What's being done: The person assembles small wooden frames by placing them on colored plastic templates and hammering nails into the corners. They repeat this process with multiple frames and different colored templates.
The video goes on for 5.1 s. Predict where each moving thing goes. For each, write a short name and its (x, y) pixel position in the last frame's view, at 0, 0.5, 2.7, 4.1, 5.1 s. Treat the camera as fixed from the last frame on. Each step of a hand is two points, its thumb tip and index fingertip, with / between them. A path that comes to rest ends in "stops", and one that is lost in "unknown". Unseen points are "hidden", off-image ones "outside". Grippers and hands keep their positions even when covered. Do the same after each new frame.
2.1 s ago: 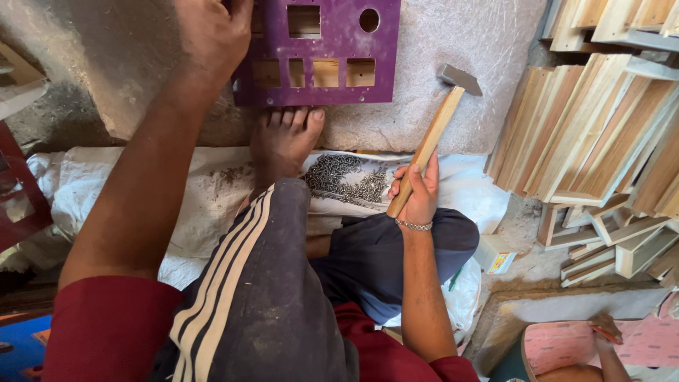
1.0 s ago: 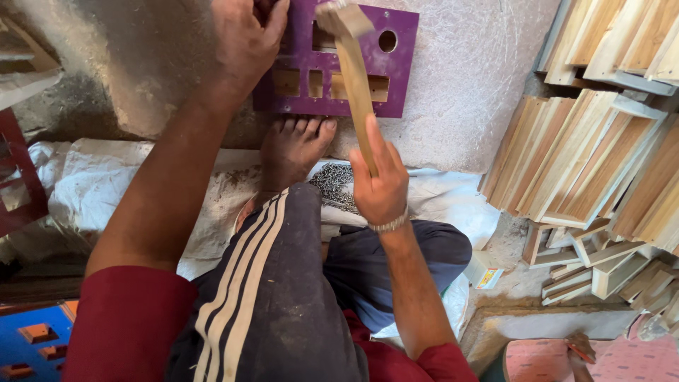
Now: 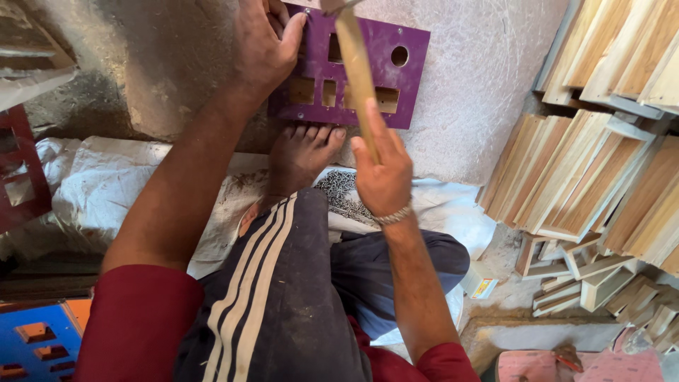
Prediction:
wooden-handled hammer: (358, 69) (333, 62) (431, 177) (414, 200) (413, 199)
wooden box with purple cut-out panel: (348, 71) (348, 72) hidden (352, 91) (347, 89)
left hand: (301, 11)/outside (281, 9)/outside unknown
right hand: (358, 139)/(375, 99) (344, 132)/(353, 94) (410, 200)/(441, 179) (401, 224)/(414, 200) (400, 222)/(414, 198)

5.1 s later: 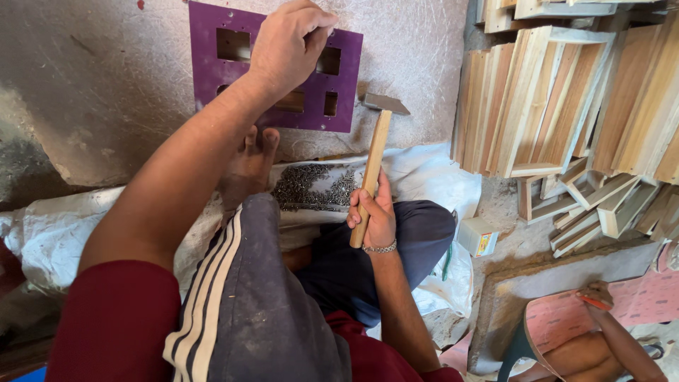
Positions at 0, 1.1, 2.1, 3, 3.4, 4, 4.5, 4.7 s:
wooden-handled hammer: (373, 164) (375, 99) (370, 94) (358, 84) (362, 83) (402, 157) (401, 150) (403, 150)
left hand: (326, 25)/(332, 21) (328, 27)/(335, 11) (327, 28)/outside (319, 20)/outside (316, 23)/outside (328, 204)/(326, 197) (321, 202)/(320, 199) (338, 184)/(346, 183)
right hand: (365, 191)/(377, 164) (361, 156)/(385, 123) (360, 146)/(383, 110) (355, 136)/(373, 106) (354, 139)/(371, 108) (390, 180)/(409, 153) (387, 176)/(406, 149) (389, 175)/(408, 148)

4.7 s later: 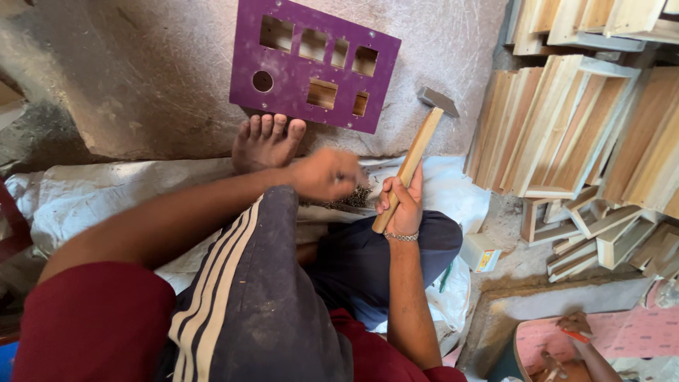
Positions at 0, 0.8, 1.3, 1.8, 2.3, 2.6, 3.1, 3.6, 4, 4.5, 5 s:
wooden-handled hammer: (414, 157) (414, 148) (414, 153) (413, 150) (412, 150) (406, 149) (339, 80) (328, 57) (321, 59) (523, 111) (392, 45)
left hand: (350, 182)/(358, 183) (338, 185)/(343, 178) (326, 190)/(331, 184) (310, 61)/(312, 63) outside (275, 1)/outside (278, 1)/outside outside outside (258, 1)/outside outside
right hand: (398, 180)/(418, 155) (398, 175)/(418, 152) (399, 175)/(418, 152) (400, 173)/(419, 148) (398, 171)/(418, 147) (378, 188)/(409, 160) (335, 137)/(354, 99) (327, 119)/(339, 77) (329, 121)/(340, 79) (390, 127)/(424, 95) (336, 113)/(357, 83)

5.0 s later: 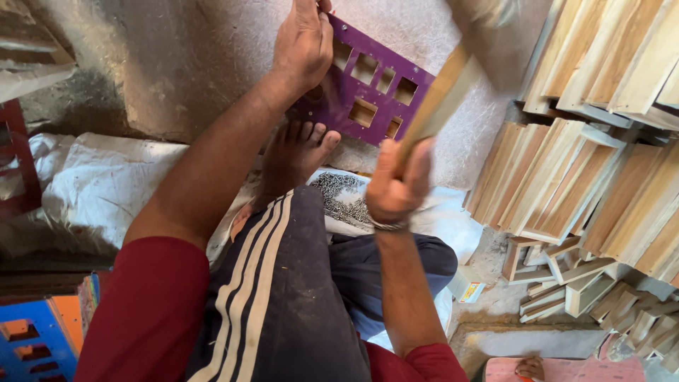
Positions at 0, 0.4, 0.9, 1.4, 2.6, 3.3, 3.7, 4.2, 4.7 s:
wooden-handled hammer: (446, 90) (392, 83) (419, 159) (428, 208) (430, 208) (422, 214) (444, 188) (453, 159) (400, 157)
wooden box with purple cut-out panel: (359, 86) (360, 84) (354, 90) (360, 73) (372, 247) (378, 72) (367, 64) (366, 51) (387, 50)
left hand: (320, 19)/(321, 3) (321, 20)/(319, 6) (354, 65)/(350, 47) (361, 68)/(382, 45) (361, 255)/(377, 269) (385, 84)/(391, 49) (359, 88)/(368, 32) (331, 77)/(320, 26) (337, 74)/(318, 22)
right hand: (379, 139)/(409, 117) (364, 135)/(388, 108) (388, 203)/(419, 180) (400, 230)/(434, 213) (401, 233)/(429, 220) (398, 228)/(428, 215) (401, 229)/(435, 211) (394, 205)/(413, 203) (369, 206)/(399, 183)

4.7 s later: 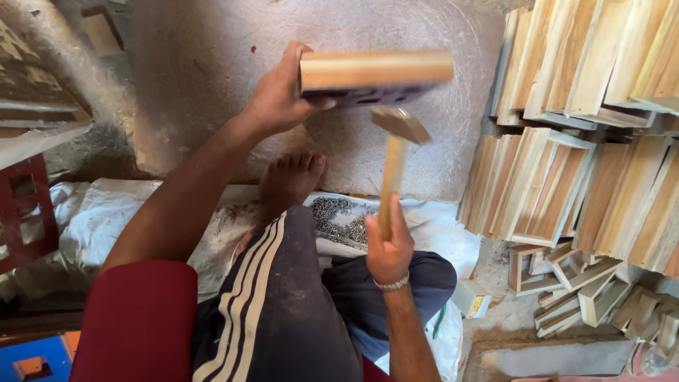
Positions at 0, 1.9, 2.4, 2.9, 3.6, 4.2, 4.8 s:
wooden-handled hammer: (394, 170) (408, 196) (408, 196) (408, 196) (408, 196) (442, 219) (452, 242)
wooden box with purple cut-out panel: (376, 76) hidden hidden hidden hidden hidden (430, 29)
open wooden box: (550, 188) (550, 188) (550, 188) (550, 188) (550, 188) (550, 188) (564, 194)
left hand: (331, 101)/(310, 58) outside unknown
right hand: (369, 218)/(395, 194) (405, 235)/(421, 220) (406, 234)/(425, 219) (399, 235)/(418, 218) (377, 251)/(404, 227) (409, 249)/(439, 225) (516, 227)/(534, 222)

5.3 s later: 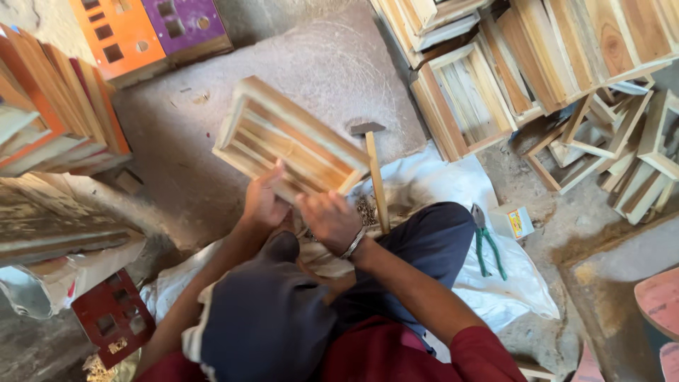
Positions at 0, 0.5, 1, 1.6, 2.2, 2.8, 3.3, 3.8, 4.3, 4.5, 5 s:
wooden-handled hammer: (376, 175) (368, 165) (370, 164) (334, 141) (347, 196) (271, 147) (367, 160) (373, 170) (373, 168) (373, 164) (373, 159)
open wooden box: (292, 143) (229, 127) (255, 122) (256, 131) (261, 128) (306, 114) (272, 104) (262, 100) (262, 100) (262, 100) (262, 115)
left hand: (277, 165)/(285, 156) (225, 141)/(224, 121) (261, 121)/(259, 108) (259, 123)/(258, 111) (224, 147)/(195, 123) (271, 136)/(260, 122) (249, 116)/(251, 108) (240, 167)/(240, 168) (255, 167)/(251, 169) (299, 195)/(304, 192) (268, 151)/(269, 145)
right hand: (312, 215)/(302, 198) (364, 204)/(385, 182) (364, 188)/(368, 172) (348, 184)/(351, 154) (358, 235)/(363, 208) (302, 187)/(298, 168) (364, 196)/(377, 170) (370, 194)/(382, 174) stops

